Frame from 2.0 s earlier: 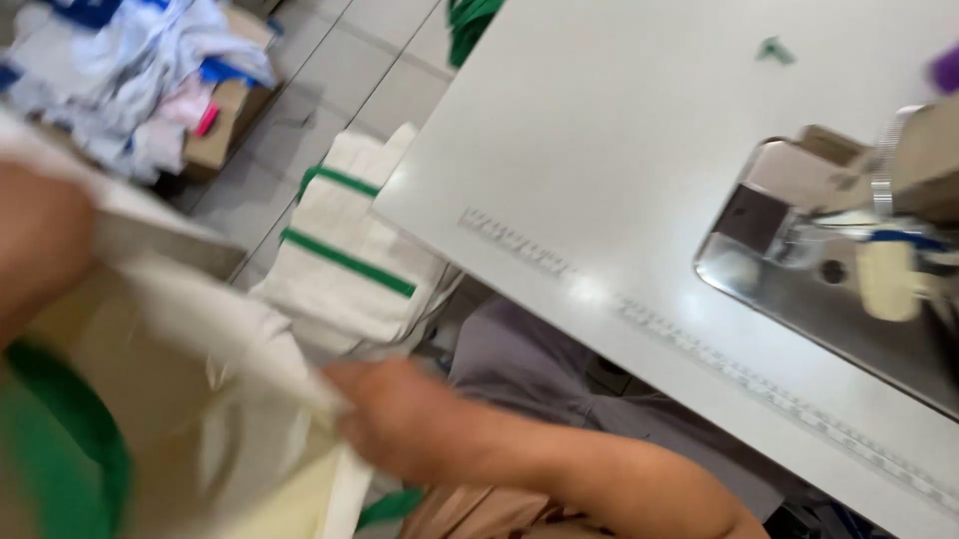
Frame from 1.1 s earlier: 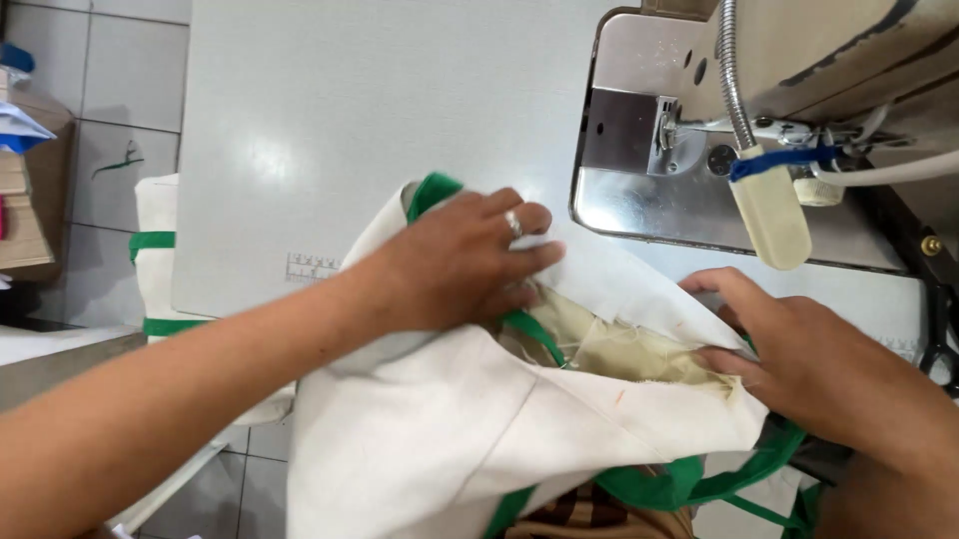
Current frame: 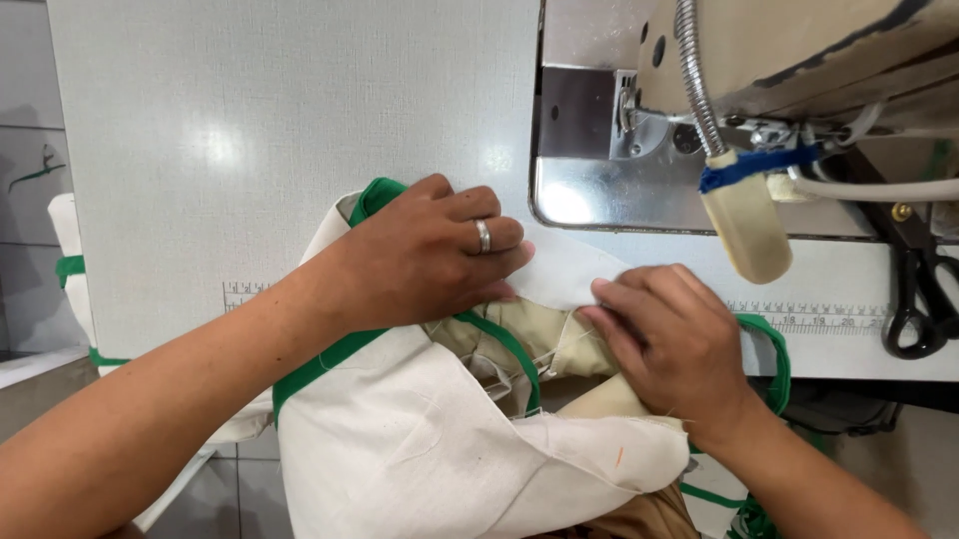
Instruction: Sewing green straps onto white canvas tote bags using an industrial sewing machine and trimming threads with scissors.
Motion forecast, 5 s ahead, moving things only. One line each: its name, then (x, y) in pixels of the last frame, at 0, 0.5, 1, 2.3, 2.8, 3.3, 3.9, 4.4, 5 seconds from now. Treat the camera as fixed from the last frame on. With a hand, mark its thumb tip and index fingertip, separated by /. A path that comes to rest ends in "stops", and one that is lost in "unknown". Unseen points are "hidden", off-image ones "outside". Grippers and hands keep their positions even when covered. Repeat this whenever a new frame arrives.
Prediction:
white canvas tote bag with green straps: (472, 397) (476, 388) (470, 390) (423, 306) (437, 165) (451, 248) (379, 231) (409, 204) (430, 366)
left hand: (512, 289)/(519, 250) (509, 240)/(503, 256) (501, 271)/(509, 267) (541, 191)/(587, 141) unknown
right hand: (585, 305)/(596, 289) (605, 291)/(608, 291) (610, 312)/(587, 305) (638, 277)/(651, 222) (599, 237)/(636, 186) (617, 271)/(604, 222) (579, 324)/(600, 275) (579, 328)/(591, 273) (534, 259)/(534, 225)

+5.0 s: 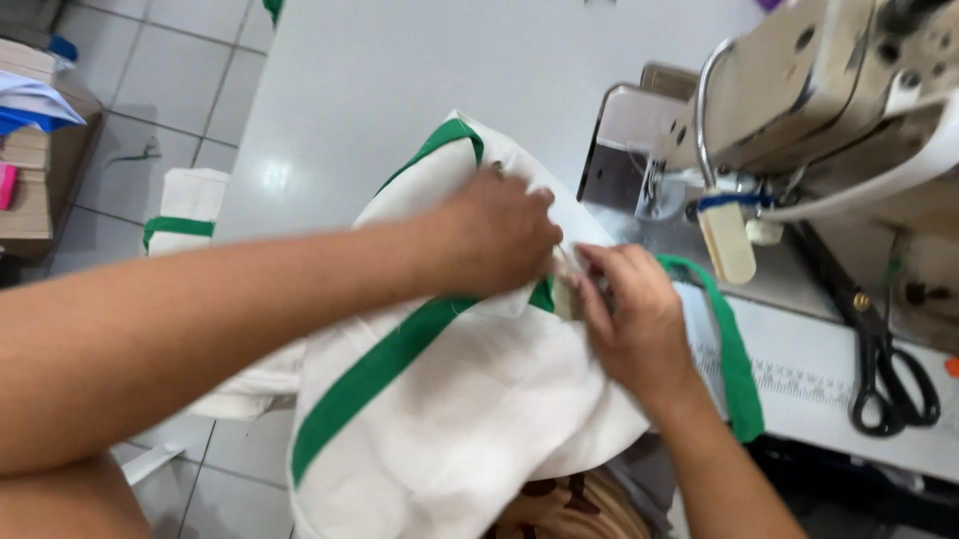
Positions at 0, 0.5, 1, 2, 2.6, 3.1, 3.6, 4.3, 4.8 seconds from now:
white canvas tote bag with green straps: (472, 344) (481, 349) (478, 336) (476, 341) (482, 330) (478, 333) (482, 327) (493, 329) (480, 253)
left hand: (559, 266)/(540, 236) (523, 252)/(499, 248) (506, 207)/(502, 201) (513, 174)/(506, 183) (488, 191)/(494, 196) (499, 185)/(493, 188) (510, 190)/(496, 205) (604, 240)/(613, 182) unknown
right hand: (574, 273)/(579, 247) (558, 239)/(567, 229) (561, 234)/(564, 228) (565, 228)/(571, 226) (559, 234)/(562, 241) (561, 234)/(561, 238) (564, 245)/(560, 242) (649, 282)/(637, 257) (633, 282)/(649, 234)

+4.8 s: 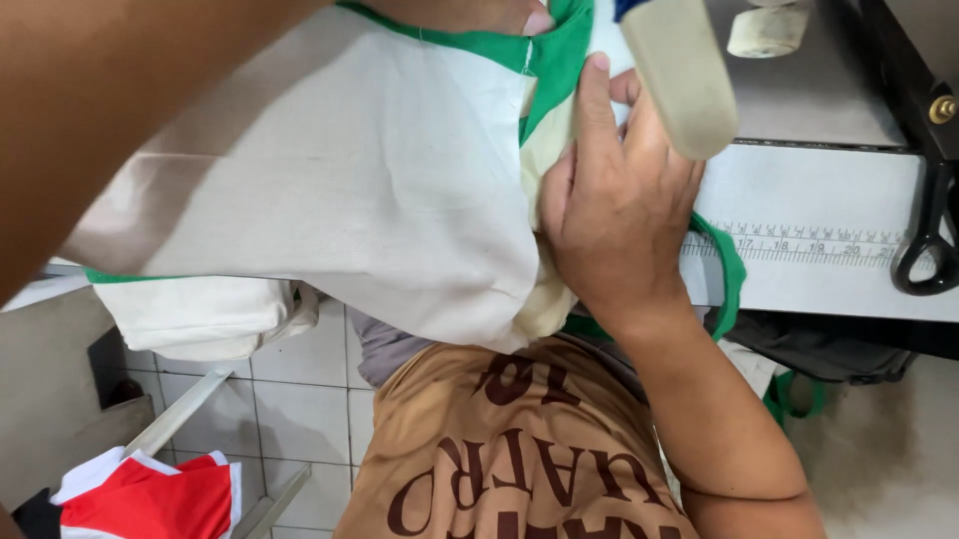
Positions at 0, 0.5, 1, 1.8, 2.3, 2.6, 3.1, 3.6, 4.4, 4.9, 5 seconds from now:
white canvas tote bag with green straps: (352, 150) (337, 168) (315, 134) (307, 122) (338, 122) (334, 177) (357, 178) (344, 159) (378, 185) (383, 163) (384, 163)
right hand: (587, 144)/(600, 61) (583, 149)/(582, 77) (684, 2)/outside (592, 152)/(605, 95) (508, 309)/(499, 274) (565, 366)/(587, 399) (566, 382)/(590, 351) (601, 304)/(624, 293) (585, 335)/(584, 362) (622, 311)/(649, 303) (597, 269)/(625, 256)

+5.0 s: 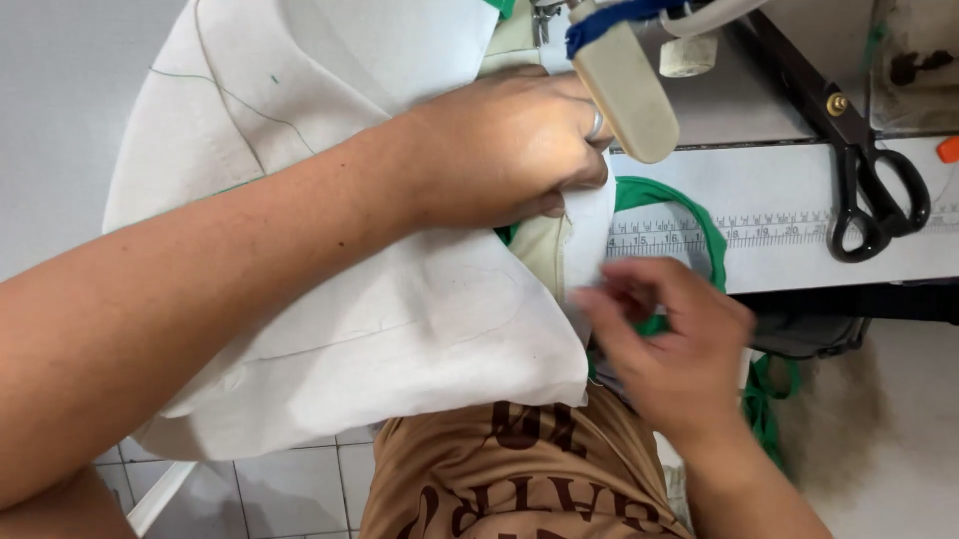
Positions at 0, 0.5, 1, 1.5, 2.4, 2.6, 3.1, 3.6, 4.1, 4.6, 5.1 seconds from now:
white canvas tote bag with green straps: (367, 217) (372, 209) (373, 203) (374, 198) (374, 209) (368, 215) (369, 209) (342, 195) (326, 182) (315, 171) (315, 157)
left hand: (551, 207)/(553, 182) (556, 183)/(549, 184) (554, 166)/(524, 177) (551, 171)/(579, 157) (538, 185)/(526, 210) (538, 260)/(547, 192) (537, 259)/(552, 210) (517, 266)/(549, 217) (506, 258)/(568, 177) (492, 243)/(533, 158) (495, 236)/(528, 154)
right hand: (579, 289)/(602, 274) (572, 279)/(604, 245) (567, 278)/(609, 238) (596, 271)/(608, 245) (573, 286)/(563, 249) (570, 289)/(559, 250) (572, 283)/(560, 246) (604, 187)/(587, 151) (573, 168)/(567, 108) (569, 213)/(560, 85) (734, 231)/(761, 207)

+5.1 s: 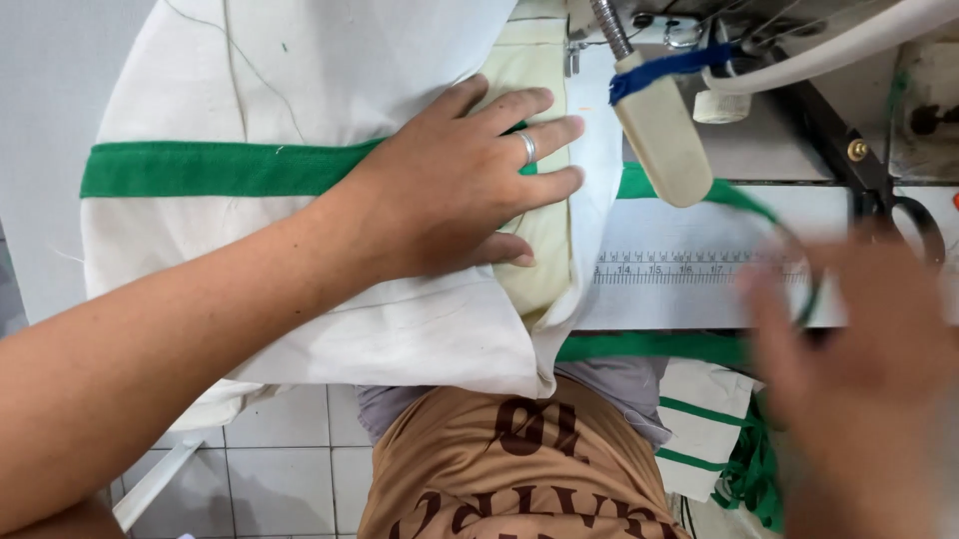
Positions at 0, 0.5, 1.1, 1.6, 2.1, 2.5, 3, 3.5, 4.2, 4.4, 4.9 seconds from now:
white canvas tote bag with green straps: (352, 172) (391, 196) (399, 203) (404, 203) (406, 196) (400, 199) (399, 201) (388, 203) (369, 203) stops
left hand: (520, 259)/(560, 184) (532, 312)/(586, 179) (535, 310)/(588, 180) (526, 316)/(589, 179) (526, 314)/(592, 175) (531, 316)/(591, 176) (544, 328)/(571, 224) (571, 290)/(568, 205) (555, 275)/(558, 168) (555, 278)/(557, 179) (549, 273)/(561, 168)
right hand: (756, 273)/(783, 251) (572, 368)/(557, 347) (632, 352)/(622, 313) (599, 366)/(620, 393) (554, 317)/(603, 304) (610, 311)/(612, 305) (584, 322)/(578, 293) (593, 221)/(602, 159) (604, 254)/(613, 147) (633, 197)/(664, 158) (568, 235)/(586, 183)

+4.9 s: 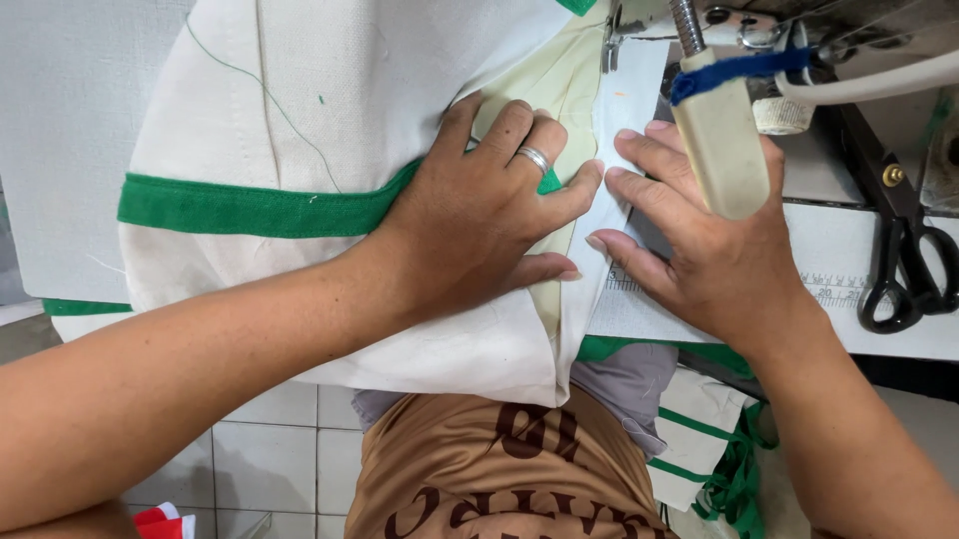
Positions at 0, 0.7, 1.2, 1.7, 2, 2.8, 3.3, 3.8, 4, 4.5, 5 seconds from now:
white canvas tote bag with green straps: (382, 187) (382, 183) (391, 181) (384, 182) (387, 181) (384, 176) (397, 170) (396, 160) (393, 162) (412, 232) (412, 232)
large black tailor's scissors: (892, 177) (885, 175) (777, 188) (794, 204) (788, 203) (812, 217) (789, 210) (755, 166) (763, 170) (837, 227) (841, 300)
left hand: (564, 272)/(588, 165) (527, 121)/(549, 127) (571, 101)/(562, 113) (583, 99)/(567, 110) (586, 85)/(562, 101) (524, 70)/(555, 72) (564, 49)/(572, 36) (567, 60)/(569, 53) (564, 59)/(571, 56) outside/(451, 54) unknown
right hand: (588, 236)/(612, 183) (822, 112)/(853, 99) (633, 137)/(677, 133) (640, 160)/(738, 186) (642, 144)/(676, 184) (657, 173)/(739, 188) (652, 138)/(700, 144) (623, 81)/(651, 94) (627, 76)/(650, 100) (705, 160)/(718, 164) (687, 241)/(739, 258)

